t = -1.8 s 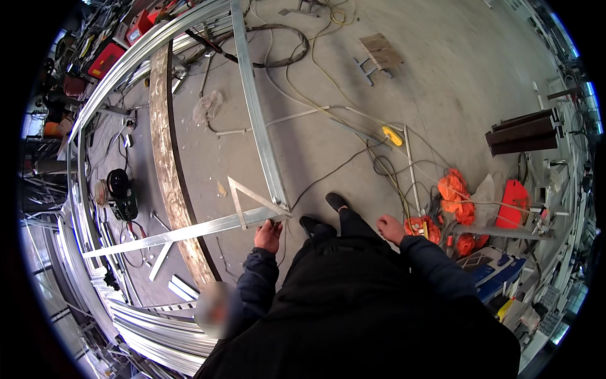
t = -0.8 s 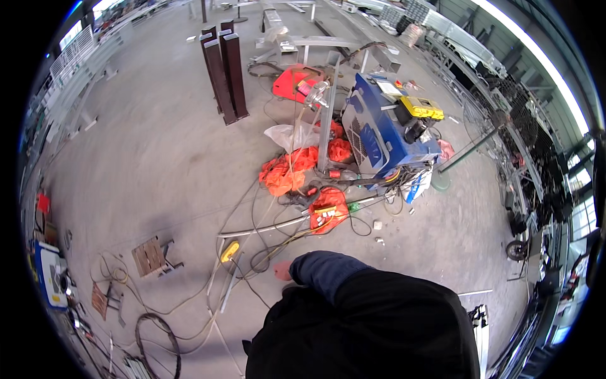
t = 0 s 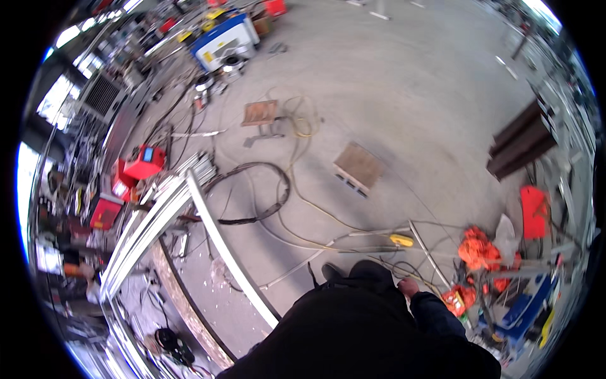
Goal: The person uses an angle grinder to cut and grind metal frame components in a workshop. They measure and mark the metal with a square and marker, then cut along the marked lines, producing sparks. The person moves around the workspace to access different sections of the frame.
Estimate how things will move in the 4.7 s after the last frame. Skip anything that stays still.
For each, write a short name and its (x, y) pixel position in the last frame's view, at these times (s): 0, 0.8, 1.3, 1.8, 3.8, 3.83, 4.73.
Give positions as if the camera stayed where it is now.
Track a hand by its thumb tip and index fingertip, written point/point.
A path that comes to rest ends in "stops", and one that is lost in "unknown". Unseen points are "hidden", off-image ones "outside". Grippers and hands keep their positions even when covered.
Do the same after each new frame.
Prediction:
left hand: (271, 334)/(272, 334) (262, 240)/(265, 241) (228, 207)/(232, 210) (207, 176)/(209, 178) (179, 128)/(181, 131) (175, 123)/(177, 126) (161, 89)/(165, 94)
right hand: (399, 287)/(399, 288) (294, 110)/(291, 111) (244, 115)/(245, 119) (220, 135)/(224, 136) (195, 105)/(199, 110) (189, 102)/(193, 107) (165, 75)/(168, 82)

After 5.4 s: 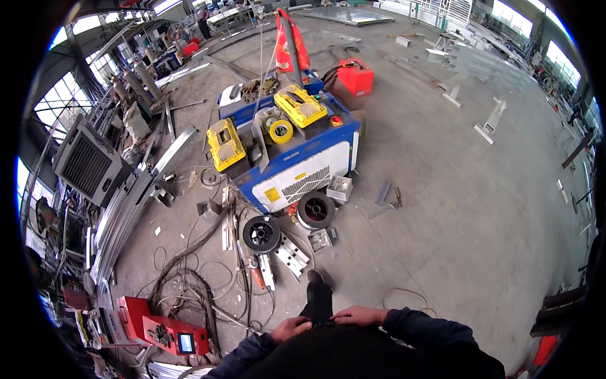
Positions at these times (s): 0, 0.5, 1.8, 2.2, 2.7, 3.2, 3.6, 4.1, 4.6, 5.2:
left hand: (311, 324)/(310, 323) (287, 232)/(292, 237) (309, 274)/(309, 281) (337, 310)/(338, 314) (324, 356)/(334, 356) (326, 375)/(332, 371) outside outside outside outside
right hand: (336, 321)/(330, 320) (314, 223)/(308, 228) (319, 161)/(317, 172) (329, 214)/(334, 212) (288, 270)/(294, 265) (215, 317)/(218, 311) (159, 366)/(163, 365) (168, 323)/(169, 322) (122, 344)/(125, 344) outside

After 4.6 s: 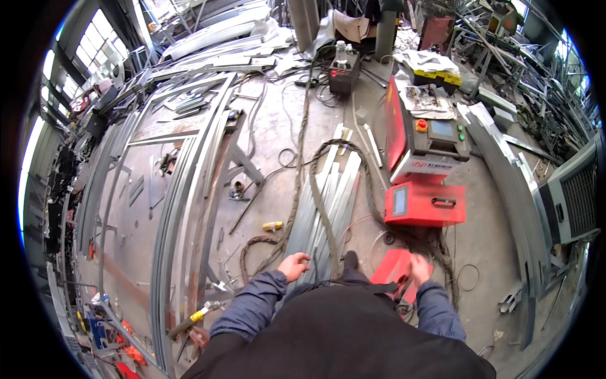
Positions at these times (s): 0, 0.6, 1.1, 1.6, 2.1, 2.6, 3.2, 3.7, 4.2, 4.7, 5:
left hand: (303, 266)/(307, 260) (235, 199)/(236, 199) (224, 129)/(225, 128) (215, 103)/(213, 106) (224, 102)/(215, 98) (215, 111)/(210, 107) (254, 90)/(255, 89) (280, 112)/(279, 111) (261, 127)/(259, 125) (279, 168)/(275, 170) (275, 193)/(273, 196)
right hand: (412, 255)/(410, 260) (318, 177)/(323, 184) (287, 124)/(288, 129) (276, 104)/(281, 109) (289, 104)/(291, 108) (282, 104)/(284, 108) (340, 169)/(337, 175) (444, 103)/(446, 103) (440, 108)/(439, 111) (412, 101)/(417, 100) (338, 110)/(341, 110)

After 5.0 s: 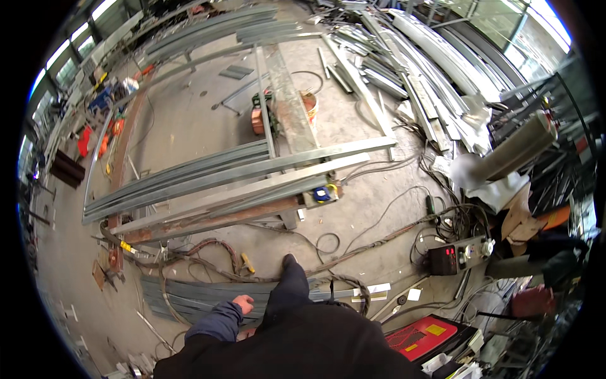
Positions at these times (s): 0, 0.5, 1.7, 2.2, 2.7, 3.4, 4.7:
white marker with black cap: hidden (272, 220) (112, 270) (85, 294) (72, 276) (71, 236) (90, 173)
left hand: (252, 304)/(252, 298) (234, 331)/(232, 327) (131, 321)/(132, 321) (86, 301)/(86, 297) (73, 282)/(74, 282) (81, 281)/(83, 282) (82, 194)/(84, 194)
right hand: (382, 333)/(384, 333) (265, 222)/(270, 225) (111, 273)/(114, 275) (83, 296)/(84, 298) (69, 277)/(71, 279) (70, 236)/(72, 236) (88, 173)/(90, 174)

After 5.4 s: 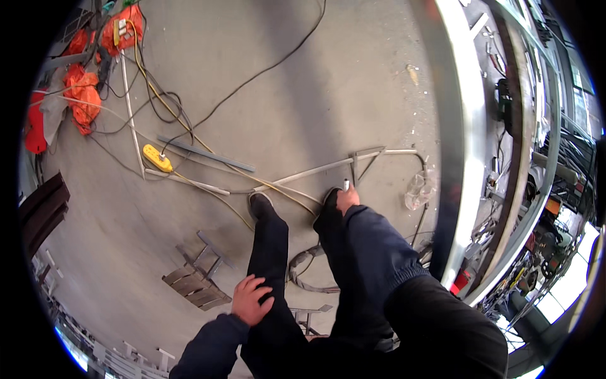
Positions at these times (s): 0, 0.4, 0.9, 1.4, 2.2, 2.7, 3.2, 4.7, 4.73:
metal triangle square: (365, 163) (369, 158) (353, 149) (166, 272) hidden outside outside outside outside
white marker with black cap: (347, 186) (354, 154) (348, 160) (287, 256) hidden (539, 129) hidden hidden hidden
left hand: (272, 300)/(270, 290) (255, 298)/(253, 286) (267, 295)/(264, 283) (246, 334)/(228, 319) unknown
right hand: (341, 190)/(345, 181) (349, 160)/(348, 158) (347, 166)/(351, 157) (280, 275)/(271, 227) unknown

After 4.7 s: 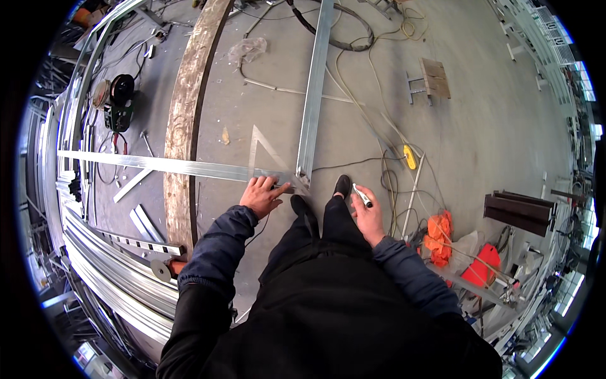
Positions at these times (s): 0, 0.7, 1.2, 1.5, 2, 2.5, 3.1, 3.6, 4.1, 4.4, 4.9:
metal triangle square: (270, 163) (271, 164) (271, 163) (272, 163) (272, 162) (271, 162) (271, 163) (271, 163) (259, 184) (212, 219) (172, 209)
white marker with black cap: (363, 196) (357, 203) (353, 203) (346, 201) (315, 183) (311, 177) (310, 179) (333, 199) (343, 191) (351, 192) (347, 182)
left hand: (279, 201)/(289, 183) (277, 192)/(292, 186) (278, 193)/(293, 187) (278, 193)/(293, 187) (278, 193)/(293, 187) (279, 192)/(293, 187) (278, 192)/(292, 187) (278, 192)/(292, 187) (271, 209)/(280, 200) (235, 228)/(231, 214) (189, 209)/(183, 201)
right hand: (355, 196)/(355, 188) (349, 204)/(350, 195) (346, 203)/(347, 194) (344, 200)/(342, 194) (313, 186)/(315, 178) (307, 180)/(308, 172) (308, 183)/(308, 176) (331, 202)/(330, 197) (340, 194)/(339, 185) (347, 196)/(345, 188) (343, 187)/(342, 176)

